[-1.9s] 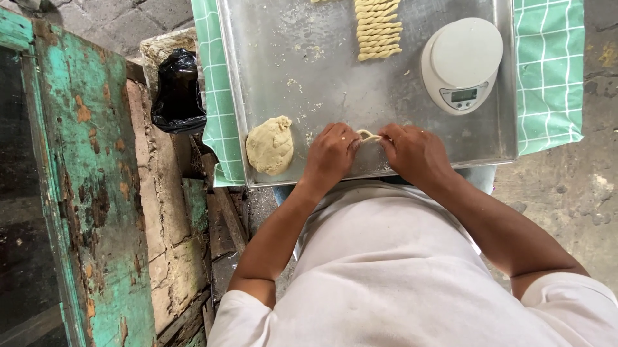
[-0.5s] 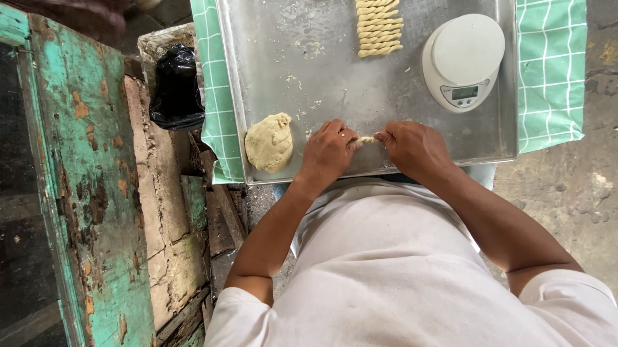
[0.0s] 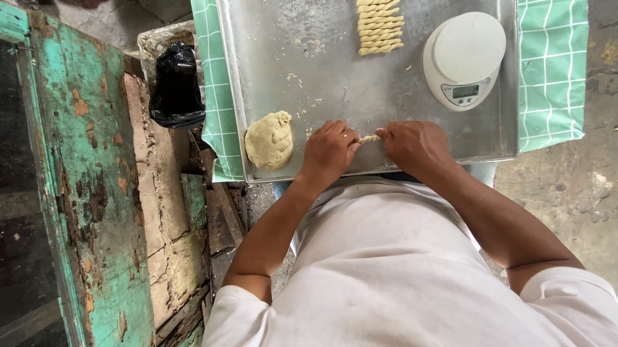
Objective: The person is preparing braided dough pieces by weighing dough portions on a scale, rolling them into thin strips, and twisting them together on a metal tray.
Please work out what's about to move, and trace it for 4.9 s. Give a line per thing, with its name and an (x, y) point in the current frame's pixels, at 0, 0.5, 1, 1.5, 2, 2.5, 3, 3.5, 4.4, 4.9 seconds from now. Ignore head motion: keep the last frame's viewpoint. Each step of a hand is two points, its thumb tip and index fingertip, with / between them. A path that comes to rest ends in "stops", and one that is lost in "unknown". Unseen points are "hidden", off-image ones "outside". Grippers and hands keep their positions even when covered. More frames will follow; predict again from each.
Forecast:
twisted dough strip: (369, 139) (364, 130) (367, 131) (362, 119) outside stops
left hand: (356, 144)/(355, 141) (354, 130)/(353, 128) (355, 134)/(352, 133) (347, 124)/(345, 124) (310, 4)/(310, 8) (314, 2)/(312, 6) (296, 61)/(289, 40) (293, 128)/(280, 114) (285, 125)/(277, 122) (288, 173)/(265, 119)
right hand: (381, 129)/(397, 148) (380, 120)/(397, 134) (380, 139)/(383, 137) (378, 116)/(380, 117) outside/(361, 6) outside/(359, 0) (345, 93)/(348, 82) (342, 169)/(341, 158) (280, 134)/(279, 122) (290, 159)/(272, 119)

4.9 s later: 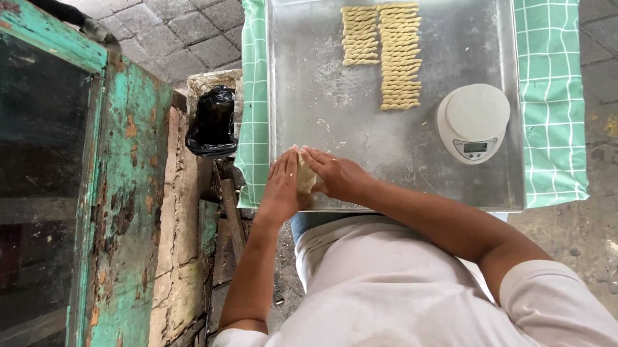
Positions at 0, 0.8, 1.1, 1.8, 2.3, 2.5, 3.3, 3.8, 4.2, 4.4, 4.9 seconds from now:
small dough piece: hidden (308, 162) (311, 162) (370, 162) (381, 167) (381, 168) (384, 167) (483, 112) stops
left hand: (309, 203)/(295, 153) (305, 173)/(303, 160) (313, 180)/(313, 150) (334, 164)/(317, 139) (386, 169)/(381, 163) (377, 167)/(373, 164) (384, 169)/(382, 163) (335, 164)/(337, 159) (352, 182)/(348, 172) (370, 189)/(363, 179) (384, 189)/(377, 175)
right hand: (314, 190)/(302, 153) (315, 168)/(314, 162) (315, 166)/(315, 163) (372, 155)/(370, 155) (383, 165)/(385, 162) (378, 175)/(384, 154) (388, 168)/(388, 165) (489, 112)/(484, 104) (486, 115)/(485, 110) (442, 148)/(439, 139) (384, 194)/(381, 186)

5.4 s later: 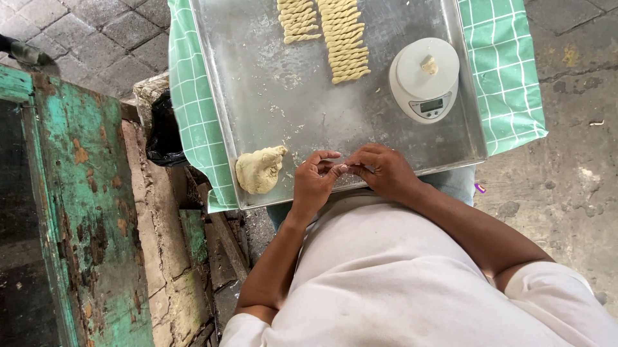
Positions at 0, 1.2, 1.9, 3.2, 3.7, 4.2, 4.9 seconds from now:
small dough piece: (430, 66) (425, 66) (342, 156) (345, 152) (344, 151) (332, 153) (339, 160)
left hand: (346, 164)/(338, 156) (265, 163)/(257, 157) (344, 156)/(344, 152) (350, 152)/(348, 142) (350, 153)/(349, 140) (341, 152)/(345, 158) (342, 153)/(350, 157)
right hand: (347, 168)/(345, 167) (434, 74)/(436, 67) (351, 155)/(342, 155) (340, 155)/(336, 161) (343, 143)/(333, 157) (341, 162)/(332, 146) (342, 156)/(331, 150)

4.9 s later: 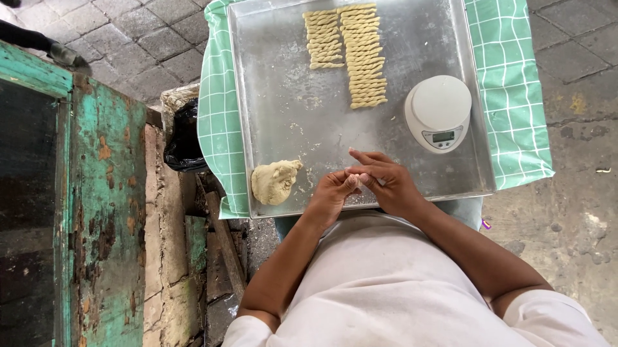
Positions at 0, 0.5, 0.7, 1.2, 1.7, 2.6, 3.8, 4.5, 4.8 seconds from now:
small dough piece: (355, 178) (357, 177) (354, 178) (349, 178) (358, 188) (349, 175) (352, 180) (351, 178) (350, 163)
left hand: (357, 173)/(364, 178) (356, 173)/(365, 176) (355, 175)/(362, 176) (352, 170)/(362, 172) (358, 183)/(366, 183) (351, 168)/(362, 171) (351, 173)/(368, 175) (355, 175)/(358, 180) (340, 169)/(348, 164)
right hand: (357, 176)/(348, 169) (357, 176)/(358, 170) (354, 182)/(355, 173) (355, 181)/(351, 174) (356, 188)/(361, 179) (350, 192)/(344, 170) (354, 185)/(352, 173) (349, 188)/(347, 164) (351, 162)/(354, 157)

